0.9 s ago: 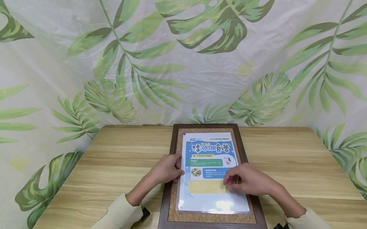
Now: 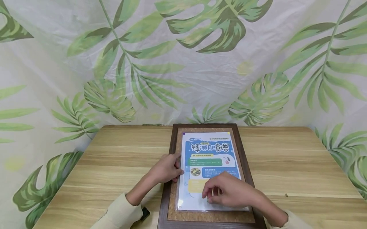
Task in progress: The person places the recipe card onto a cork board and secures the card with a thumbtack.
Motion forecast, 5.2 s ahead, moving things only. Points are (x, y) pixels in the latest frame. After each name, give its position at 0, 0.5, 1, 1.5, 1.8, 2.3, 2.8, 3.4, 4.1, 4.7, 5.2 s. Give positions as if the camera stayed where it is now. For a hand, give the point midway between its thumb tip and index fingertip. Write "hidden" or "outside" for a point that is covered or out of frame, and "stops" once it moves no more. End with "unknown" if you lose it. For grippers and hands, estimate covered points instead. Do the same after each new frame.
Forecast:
green thumbtack: (206, 199) (188, 206) (179, 207) (179, 207) (179, 207) hidden hidden (180, 207) stops
right hand: (199, 199) (181, 205) (174, 204) (174, 202) (173, 202) (173, 202) (174, 201) (175, 203) (201, 202) (220, 203) (230, 203)

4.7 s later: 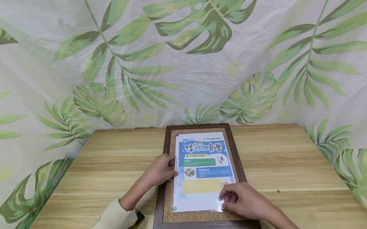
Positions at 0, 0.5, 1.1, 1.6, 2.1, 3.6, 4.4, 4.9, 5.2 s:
small dark thumbtack: (278, 190) (278, 190) hidden hidden hidden (278, 190) (262, 190) (249, 194) (243, 199)
right hand: (214, 202) (224, 201) (235, 201) (245, 200) (256, 194) (266, 189) (251, 189) (240, 193) (234, 197)

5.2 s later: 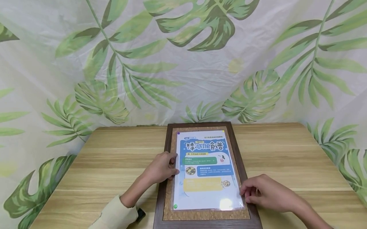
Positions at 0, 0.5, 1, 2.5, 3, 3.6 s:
small dark thumbtack: (244, 198) (238, 204) hidden hidden hidden hidden
right hand: (235, 197) (229, 203) (230, 201) stops

